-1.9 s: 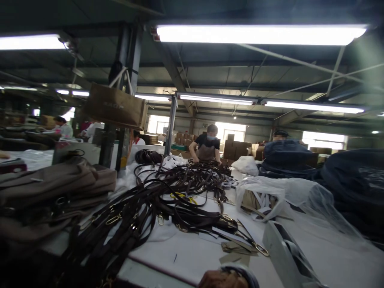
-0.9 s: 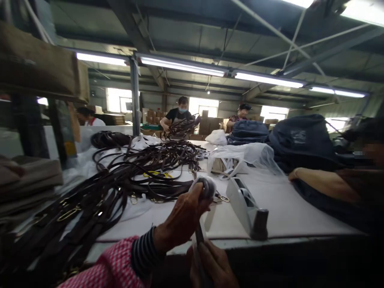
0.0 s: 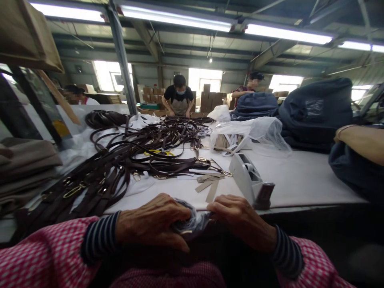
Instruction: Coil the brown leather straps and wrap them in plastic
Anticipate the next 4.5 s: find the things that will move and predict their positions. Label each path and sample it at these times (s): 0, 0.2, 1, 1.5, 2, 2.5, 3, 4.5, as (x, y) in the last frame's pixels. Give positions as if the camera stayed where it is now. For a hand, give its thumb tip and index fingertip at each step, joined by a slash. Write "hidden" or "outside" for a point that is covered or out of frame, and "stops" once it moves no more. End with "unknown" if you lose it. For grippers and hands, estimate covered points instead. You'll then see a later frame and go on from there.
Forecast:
coiled brown strap in plastic: (188, 219) (186, 214) (179, 197) (178, 189) (181, 192) (181, 188) (166, 189) (177, 183)
small paper band: hidden hidden hidden hidden hidden hidden (205, 179) (186, 181)
left hand: (194, 251)/(182, 230) (185, 236)/(183, 227) (173, 208)/(178, 205) (181, 197)/(179, 195) (177, 197)/(172, 202) (181, 195)/(177, 199) (173, 178)/(168, 185) (177, 173)/(176, 179)
right hand: (210, 214)/(209, 213) (199, 215)/(189, 206) (185, 200)/(184, 196) (181, 195)/(179, 194) (188, 198)/(181, 189) (186, 193)/(182, 189) (212, 188)/(211, 194) (190, 180)/(192, 185)

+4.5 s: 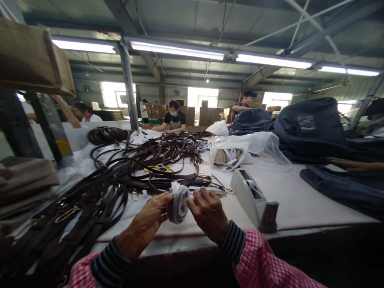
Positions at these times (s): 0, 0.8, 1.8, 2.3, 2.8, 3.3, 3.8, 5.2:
coiled brown strap in plastic: (178, 204) (177, 204) (175, 214) (174, 215) (172, 208) (169, 208) (174, 223) (190, 207)
small paper band: (187, 201) (186, 220) (177, 210) (176, 211) (174, 211) (172, 210) (182, 225) (194, 207)
left hand: (178, 193)/(177, 199) (182, 201)/(171, 209) (176, 204)/(177, 207) (176, 203)/(176, 208) (176, 215)/(174, 207) (172, 215)/(174, 216) (176, 226)/(173, 231) (196, 211)/(192, 207)
right hand: (191, 200)/(194, 206) (190, 227)/(178, 218) (179, 208)/(178, 214) (178, 209)/(179, 210) (177, 207)/(178, 213) (172, 206)/(173, 208) (181, 214)/(184, 221) (268, 197)/(267, 204)

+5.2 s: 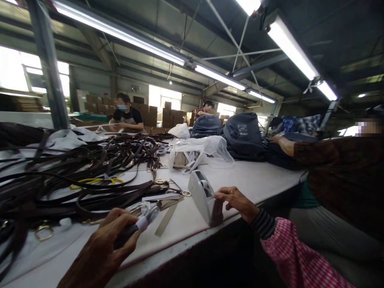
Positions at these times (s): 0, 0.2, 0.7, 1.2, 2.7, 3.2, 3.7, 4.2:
coiled brown strap in plastic: (136, 226) (136, 224) (143, 213) (152, 226) outside hidden hidden hidden
small paper band: (142, 224) (142, 222) (149, 211) (158, 221) hidden hidden hidden hidden
left hand: (143, 229)/(140, 225) (146, 228)/(141, 224) (149, 214)/(144, 211) (158, 223)/(157, 226) outside unknown
right hand: (215, 194)/(215, 201) (215, 193)/(216, 198) (220, 204)/(225, 214) (189, 230)/(193, 245) unknown

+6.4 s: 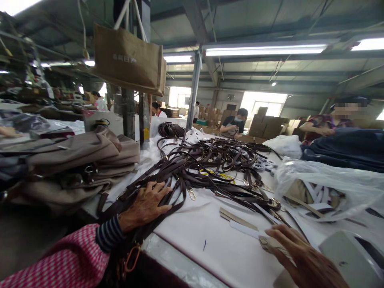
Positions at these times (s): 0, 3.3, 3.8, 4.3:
thin translucent plastic wrap: hidden hidden (182, 151) (191, 151)

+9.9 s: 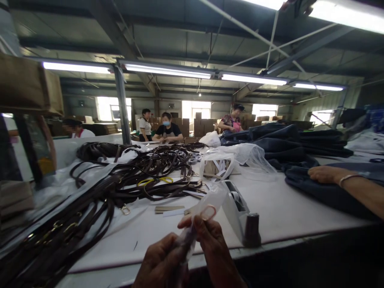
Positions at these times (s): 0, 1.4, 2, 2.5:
thin translucent plastic wrap: (204, 213) (181, 254) (195, 228) (193, 232)
brown leather strap with gold clasp: (190, 236) hidden (188, 236) (174, 255)
left hand: (186, 243)/(187, 254) (180, 266)/(190, 231) (195, 252)/(193, 246) (170, 223)/(189, 264)
right hand: (196, 215)/(181, 227) (198, 253)/(188, 259) (210, 212)/(201, 210) (210, 214)/(199, 212)

